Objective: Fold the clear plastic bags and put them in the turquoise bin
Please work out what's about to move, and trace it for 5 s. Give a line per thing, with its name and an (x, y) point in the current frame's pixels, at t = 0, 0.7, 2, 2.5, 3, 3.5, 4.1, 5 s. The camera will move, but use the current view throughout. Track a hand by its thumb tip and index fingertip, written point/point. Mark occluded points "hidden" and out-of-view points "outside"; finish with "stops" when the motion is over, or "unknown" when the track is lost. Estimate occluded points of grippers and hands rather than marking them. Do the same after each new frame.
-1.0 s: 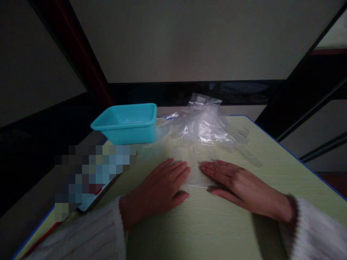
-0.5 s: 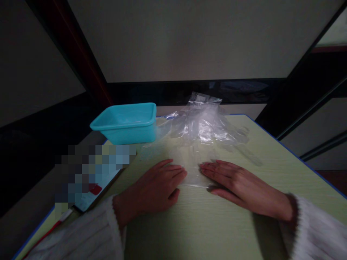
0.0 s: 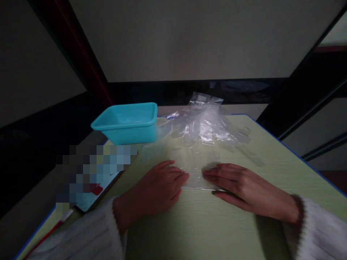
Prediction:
clear disposable plastic glove: (195, 167) (198, 165) (215, 186) (202, 185) (201, 184) stops
left hand: (180, 186)/(189, 180) (184, 190)/(187, 181) (190, 163)/(182, 170) (181, 160)/(180, 167) (177, 158)/(177, 164) (182, 168)/(186, 153) (192, 182)/(193, 163) (189, 182)/(190, 164)
right hand: (214, 192)/(203, 180) (222, 181)/(211, 182) (238, 150)/(237, 158) (216, 155)/(221, 164) (215, 156)/(223, 165) (213, 166)/(207, 160) (204, 181)/(197, 163) (210, 172)/(204, 158)

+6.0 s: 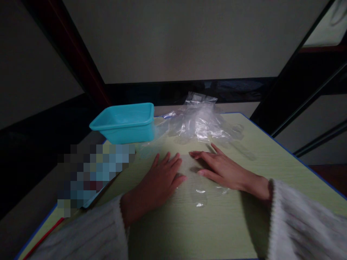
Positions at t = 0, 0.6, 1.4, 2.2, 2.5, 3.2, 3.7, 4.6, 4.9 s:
clear disposable plastic glove: (194, 177) (195, 177) (192, 176) (183, 172) (182, 173) (186, 180) (192, 175) stops
left hand: (184, 177)/(184, 162) (184, 176)/(184, 159) (176, 162)/(175, 149) (172, 154)/(173, 143) (168, 150)/(170, 144) (168, 149)/(170, 142) (171, 154)/(175, 147) (169, 155)/(172, 148) (172, 162)/(171, 145)
right hand: (197, 174)/(190, 158) (208, 163)/(202, 155) (210, 160)/(205, 159) (211, 172)/(200, 167) (212, 178)/(203, 177) (196, 174)/(187, 157) (205, 168)/(198, 153) (202, 166)/(197, 152) (200, 172)/(197, 151)

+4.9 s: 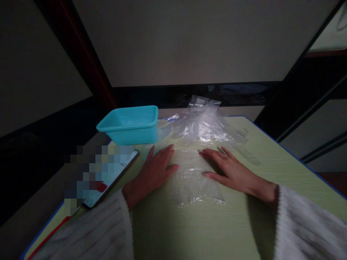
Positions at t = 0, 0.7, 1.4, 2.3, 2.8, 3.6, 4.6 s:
left hand: (175, 164)/(175, 147) (177, 167)/(179, 149) (193, 192)/(194, 190) (181, 171)/(187, 168) (180, 171)/(187, 170) (181, 169)/(186, 170) (179, 168)/(184, 174)
right hand: (203, 176)/(200, 154) (206, 174)/(201, 150) (214, 202)/(197, 168) (221, 204)/(222, 207) (220, 206)/(220, 208) (220, 190)/(212, 187) (219, 188)/(213, 187)

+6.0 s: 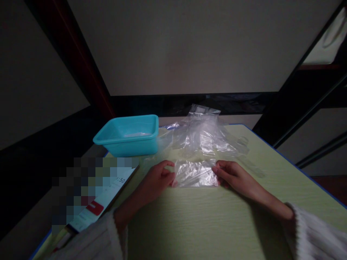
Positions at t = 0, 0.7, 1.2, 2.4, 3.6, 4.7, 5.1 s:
left hand: (174, 175)/(176, 168) (176, 177)/(171, 160) (175, 180)/(171, 158) (177, 177)/(181, 165) (203, 201)/(195, 172) (183, 185)/(185, 168) (180, 182)/(186, 168)
right hand: (209, 167)/(219, 178) (212, 168)/(214, 162) (217, 168)/(212, 168) (208, 211)/(196, 178) (200, 208)/(194, 171) (221, 172)/(208, 169) (221, 182)/(209, 184)

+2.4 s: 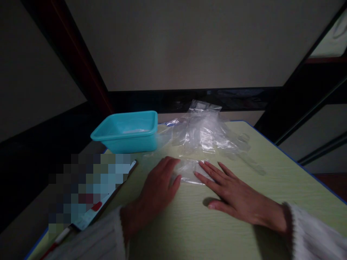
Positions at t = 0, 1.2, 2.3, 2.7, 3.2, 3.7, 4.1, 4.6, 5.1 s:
left hand: (176, 174)/(180, 162) (202, 198)/(194, 169) (182, 181)/(184, 165) (178, 179)/(186, 165) (175, 175)/(181, 161) (177, 177)/(185, 163) (189, 199)/(192, 205) (189, 202)/(189, 208) (186, 198)/(198, 179)
right hand: (207, 207)/(195, 175) (199, 204)/(194, 167) (221, 169)/(207, 166) (221, 179)/(209, 181) (218, 195)/(205, 194) (216, 207)/(197, 200) (221, 191)/(208, 189) (220, 193)/(207, 190) (211, 218)/(194, 198)

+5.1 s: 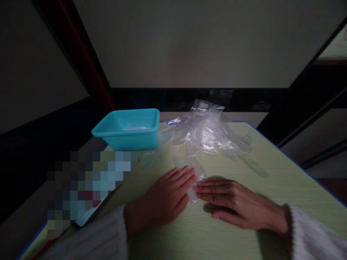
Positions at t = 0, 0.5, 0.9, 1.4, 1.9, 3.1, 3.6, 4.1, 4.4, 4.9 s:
left hand: (186, 197)/(198, 179) (185, 183)/(193, 168) (186, 185)/(191, 182) (189, 197)/(190, 204) (189, 196)/(190, 204) (189, 191)/(191, 192) (185, 187)/(191, 188) (186, 183)/(186, 190) (186, 180)/(187, 183) (184, 177)/(182, 159)
right hand: (211, 218)/(194, 198) (210, 216)/(195, 198) (208, 203)/(200, 199) (208, 197)/(212, 203) (207, 198)/(211, 202) (209, 189)/(200, 188) (209, 194)/(200, 193) (210, 181)/(212, 188) (207, 170)/(209, 176) (204, 166)/(204, 169)

